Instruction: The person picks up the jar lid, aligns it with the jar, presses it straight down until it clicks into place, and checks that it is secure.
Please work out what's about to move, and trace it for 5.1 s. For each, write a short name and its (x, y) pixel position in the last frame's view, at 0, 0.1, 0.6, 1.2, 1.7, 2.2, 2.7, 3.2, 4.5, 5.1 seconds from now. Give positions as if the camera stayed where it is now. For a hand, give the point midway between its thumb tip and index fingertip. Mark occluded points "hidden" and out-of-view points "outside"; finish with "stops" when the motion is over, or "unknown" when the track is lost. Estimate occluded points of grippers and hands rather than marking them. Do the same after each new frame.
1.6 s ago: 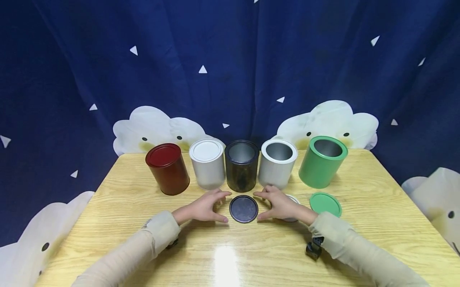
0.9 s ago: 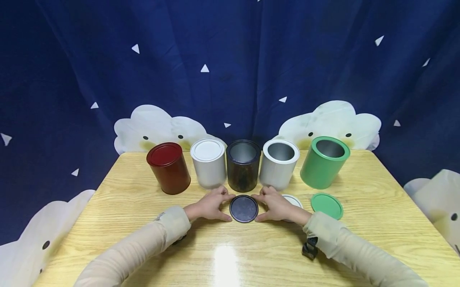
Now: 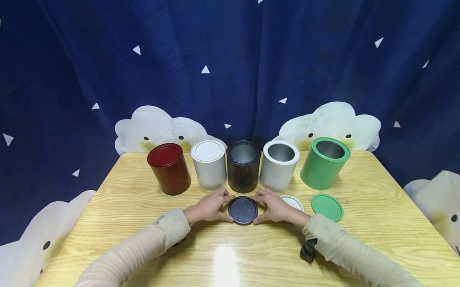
black round jar lid: (243, 210) (243, 210) (243, 208) (243, 204) (244, 198) (245, 192) (247, 181) (247, 171) (246, 147) (246, 144)
left hand: (237, 209) (236, 209) (236, 208) (236, 203) (236, 197) (236, 190) (235, 181) (237, 173) (236, 148) (236, 145)
right hand: (253, 210) (253, 210) (253, 208) (253, 203) (255, 198) (257, 191) (259, 181) (259, 172) (257, 147) (257, 144)

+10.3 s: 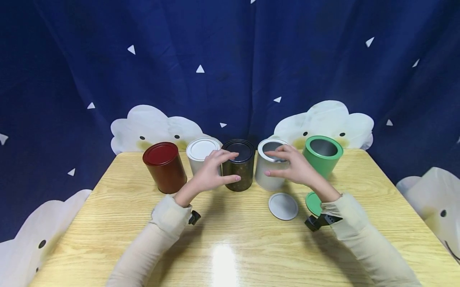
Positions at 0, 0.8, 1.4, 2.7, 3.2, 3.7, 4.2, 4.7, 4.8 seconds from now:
left hand: (240, 167) (253, 186) (264, 195) (273, 205) (275, 207) (274, 208) (277, 204) stops
right hand: (268, 164) (287, 179) (298, 190) (295, 204) (294, 205) (294, 204) (295, 202) (292, 201) (291, 200)

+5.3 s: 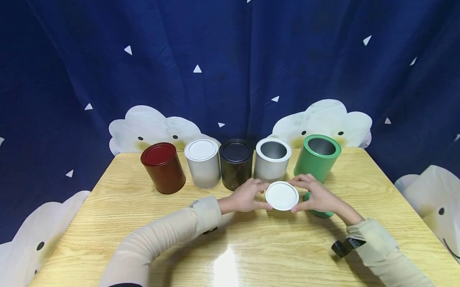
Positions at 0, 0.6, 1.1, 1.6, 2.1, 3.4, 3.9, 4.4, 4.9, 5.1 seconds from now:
white round jar lid: (282, 195) (281, 190) (283, 182) (283, 173) (280, 156) (275, 139) (274, 145) (273, 148) stops
left hand: (274, 198) (273, 192) (273, 184) (273, 173) (269, 157) (268, 141) (267, 145) stops
right hand: (291, 196) (292, 192) (294, 184) (294, 175) (291, 157) (285, 141) (283, 147) stops

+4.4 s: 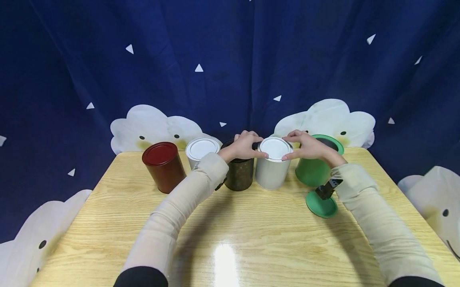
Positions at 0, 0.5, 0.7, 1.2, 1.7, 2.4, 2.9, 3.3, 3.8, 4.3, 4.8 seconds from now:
left hand: (268, 148) (269, 148) (269, 149) (269, 150) (268, 150) (268, 150) (270, 147) (274, 153) (278, 159) (288, 170) (303, 184)
right hand: (285, 148) (285, 149) (285, 149) (287, 150) (288, 150) (288, 150) (295, 151) (306, 155) (323, 164) (338, 171) (342, 180)

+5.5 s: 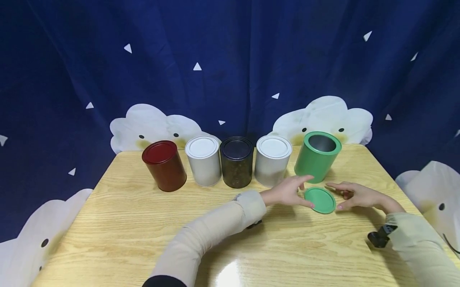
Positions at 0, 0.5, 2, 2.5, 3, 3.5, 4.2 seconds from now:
green round jar lid: (320, 200) (320, 200) (321, 200) (321, 199) (322, 194) (324, 190) (327, 185)
left hand: (316, 191) (317, 196) (313, 204) (315, 199) (316, 193) (318, 189) (319, 182)
right hand: (334, 195) (330, 200) (327, 201) (329, 198) (330, 194) (332, 192) (335, 186)

